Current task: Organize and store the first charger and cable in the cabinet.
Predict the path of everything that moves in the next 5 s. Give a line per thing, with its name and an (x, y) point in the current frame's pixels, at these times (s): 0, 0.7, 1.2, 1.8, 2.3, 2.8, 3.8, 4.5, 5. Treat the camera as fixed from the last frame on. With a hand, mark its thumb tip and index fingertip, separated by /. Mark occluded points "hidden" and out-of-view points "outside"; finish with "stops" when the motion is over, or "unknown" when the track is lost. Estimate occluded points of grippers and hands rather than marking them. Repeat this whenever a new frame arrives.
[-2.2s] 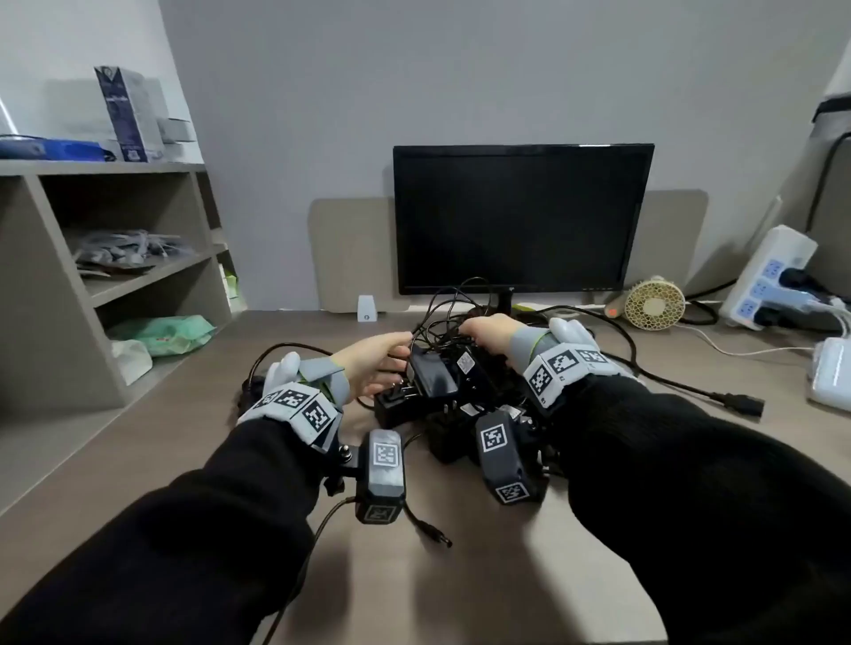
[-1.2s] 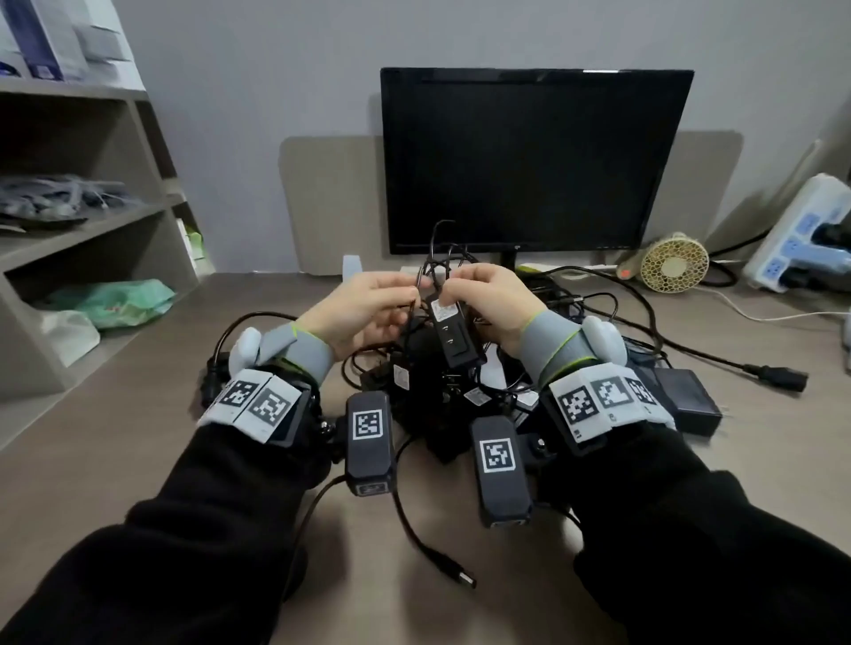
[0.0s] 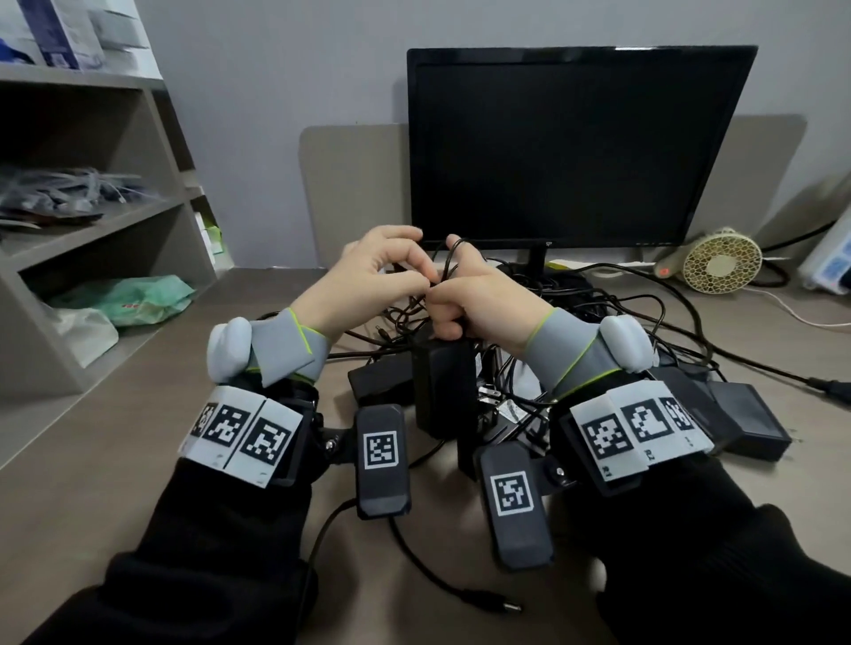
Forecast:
black chargers with cables: (445, 383) (518, 319) (482, 355) (484, 358) (537, 303) (541, 306) (517, 361) (430, 375) (289, 397)
left hand: (430, 284)/(447, 281) (341, 249)/(307, 271) (412, 206)/(403, 254) (455, 230)/(478, 203) (375, 279)/(391, 285) (343, 249)/(347, 268) (442, 231)/(439, 249) (270, 160)/(247, 203) (197, 192)/(173, 186)
right hand: (428, 297)/(447, 236) (493, 221)/(469, 207) (399, 268)/(401, 281) (438, 247)/(438, 268) (572, 161)/(521, 183) (583, 177)/(571, 188) (422, 257)/(440, 289) (287, 246)/(302, 262) (195, 234)/(193, 292)

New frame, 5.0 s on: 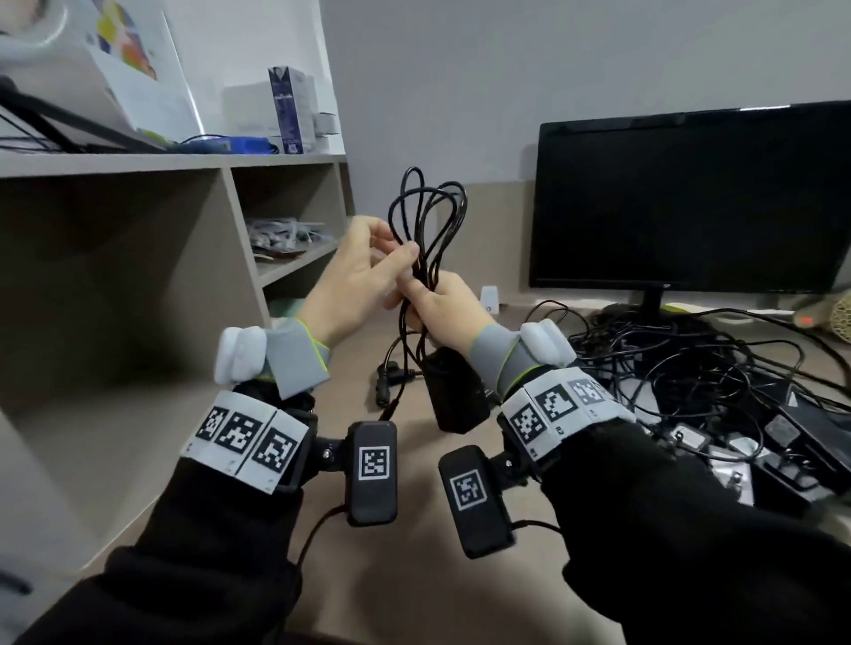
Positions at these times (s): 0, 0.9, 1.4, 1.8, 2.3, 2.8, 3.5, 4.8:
black chargers with cables: (453, 386) (326, 358) (321, 376) (322, 380) (301, 360) (247, 375) (248, 374) (254, 367)
left hand: (414, 240)/(397, 236) (356, 282)/(344, 259) (330, 288)/(326, 304) (316, 281)/(325, 301) (240, 271)/(254, 286) (176, 313)/(167, 333) (223, 307)/(171, 261) (268, 363)/(249, 346)
right hand: (401, 267)/(396, 305) (316, 276)/(299, 280) (304, 335)/(299, 309) (329, 391)/(331, 357) (296, 368)/(314, 325) (243, 391)/(255, 349) (272, 387)/(290, 359) (293, 393)/(283, 369)

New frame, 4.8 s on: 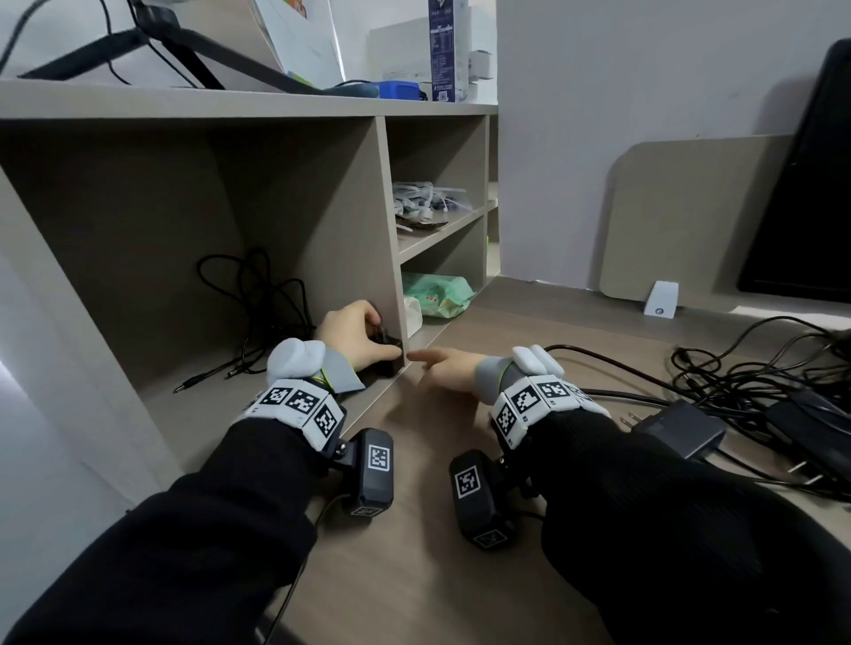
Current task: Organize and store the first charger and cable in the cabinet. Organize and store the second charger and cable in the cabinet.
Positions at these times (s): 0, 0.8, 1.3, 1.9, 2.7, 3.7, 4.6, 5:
black chargers with cables: (383, 354) (345, 344) (349, 350) stops
black chargers with cables: (679, 431) (679, 431) (679, 431) (679, 431) (670, 404) (850, 335) (781, 430) (761, 440)
left hand: (398, 350)/(379, 328) (350, 335)/(343, 313) (467, 266)/(468, 262) (758, 411)/(746, 402) (688, 356)/(709, 321) (629, 298)/(653, 288) (767, 303)/(813, 277) (767, 322)/(821, 307)
right hand: (422, 390)/(410, 357) (419, 372)/(419, 370) (489, 352)/(479, 347) (842, 400)/outside (777, 422)/(785, 384) outside/(850, 277) (795, 379)/(758, 340) (752, 382)/(733, 371)

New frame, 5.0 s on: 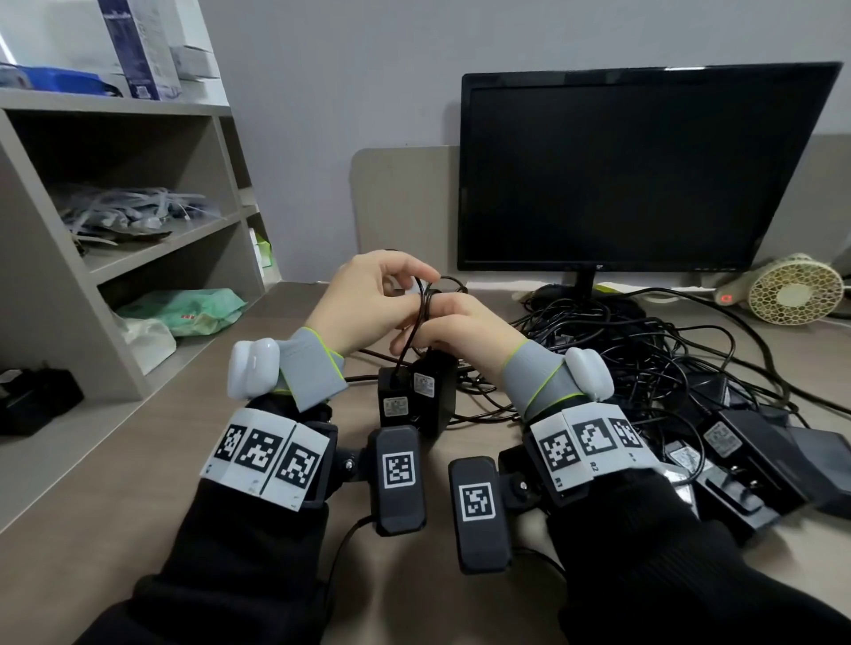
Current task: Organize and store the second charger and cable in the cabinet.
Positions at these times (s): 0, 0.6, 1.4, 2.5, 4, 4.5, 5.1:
black chargers with cables: (418, 391) (455, 407) (489, 391) (497, 399) (524, 376) (528, 366) (510, 387)
left hand: (418, 296)/(442, 279) (427, 309)/(424, 333) (352, 284)/(369, 298) (428, 304)/(432, 296) (305, 267)/(317, 282) (324, 323)/(320, 278) (409, 264)/(381, 225)
right hand: (411, 346)/(396, 340) (431, 321)/(422, 334) (465, 279)/(454, 290) (456, 276)/(478, 299) (500, 243)/(509, 277) (535, 227)/(525, 242) (460, 258)/(456, 276)

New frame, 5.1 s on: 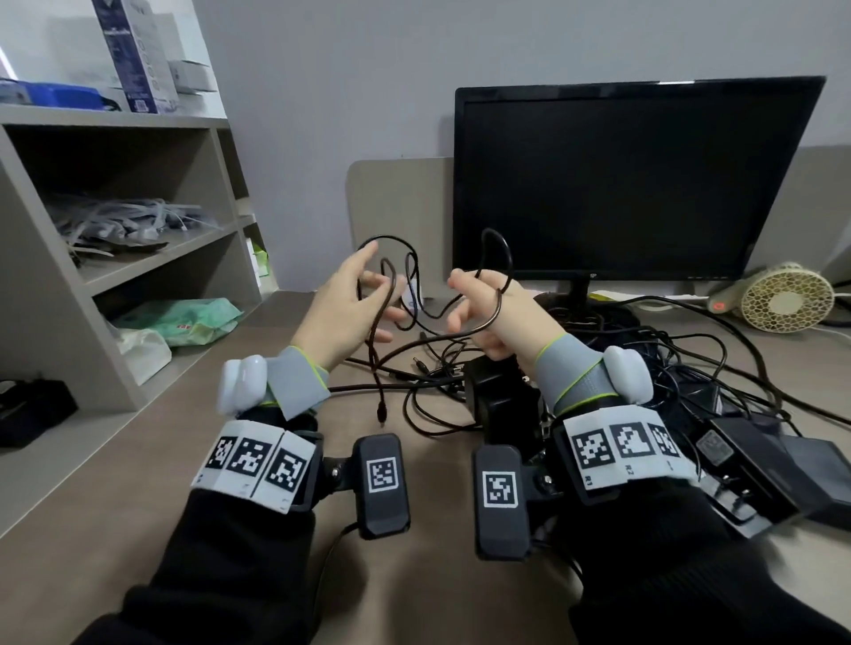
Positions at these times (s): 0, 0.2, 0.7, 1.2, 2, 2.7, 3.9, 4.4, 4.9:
black chargers with cables: (503, 396) (507, 392) (523, 381) (508, 397) (519, 372) (476, 403) (510, 381) (505, 382) (503, 380)
left hand: (402, 275)/(375, 236) (353, 246)/(383, 277) (295, 288)/(311, 297) (486, 318)/(471, 249) (350, 301)/(359, 343) (452, 271)/(442, 282) (448, 318)/(448, 319) (437, 317)/(435, 306) (450, 285)/(450, 303)
right hand: (453, 268)/(449, 286) (482, 262)/(485, 282) (515, 265)/(529, 252) (450, 281)/(470, 303) (503, 229)/(534, 264) (413, 324)/(414, 324) (497, 263)/(494, 264) (503, 257)/(500, 259) (503, 252)/(498, 253)

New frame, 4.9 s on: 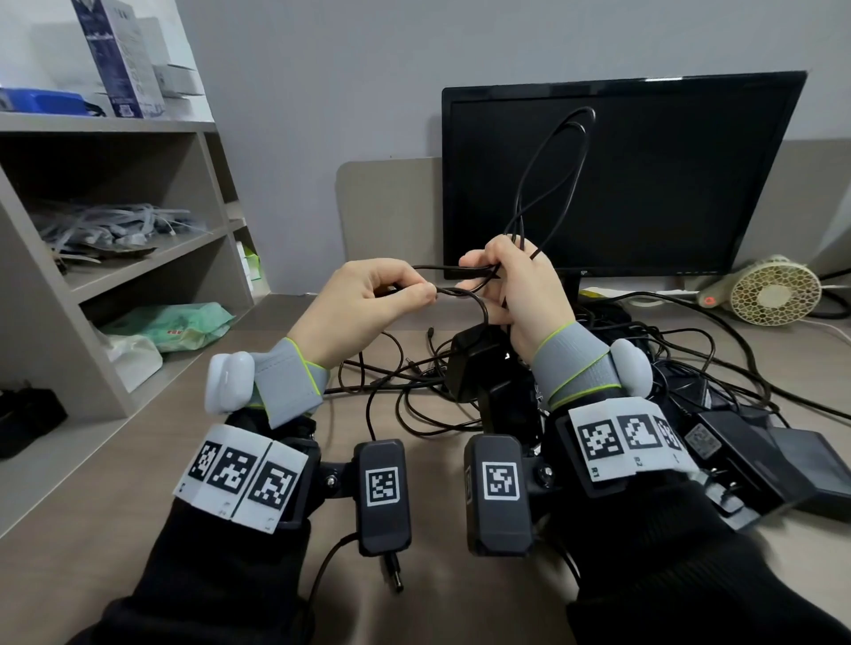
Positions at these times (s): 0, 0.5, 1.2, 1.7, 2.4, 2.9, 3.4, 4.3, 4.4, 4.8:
black chargers with cables: (492, 379) (493, 378) (506, 372) (527, 345) (484, 348) (469, 394) (463, 371) (363, 426) (372, 426) (392, 438)
left hand: (437, 286)/(437, 303) (404, 310)/(397, 321) (338, 340)/(353, 315) (288, 382)/(294, 364) (405, 311)/(410, 340) (305, 249)/(260, 299) (261, 270)/(240, 312) (350, 292)/(322, 285) (360, 299)/(347, 319) (365, 281)/(372, 315)
right hand: (490, 251)/(485, 252) (484, 253)/(481, 256) (504, 246)/(505, 249) (540, 208)/(546, 208) (490, 180)/(518, 186) (342, 256)/(402, 271) (395, 218)/(404, 260) (248, 305)/(261, 335) (299, 316)/(282, 350) (363, 413)/(372, 342)

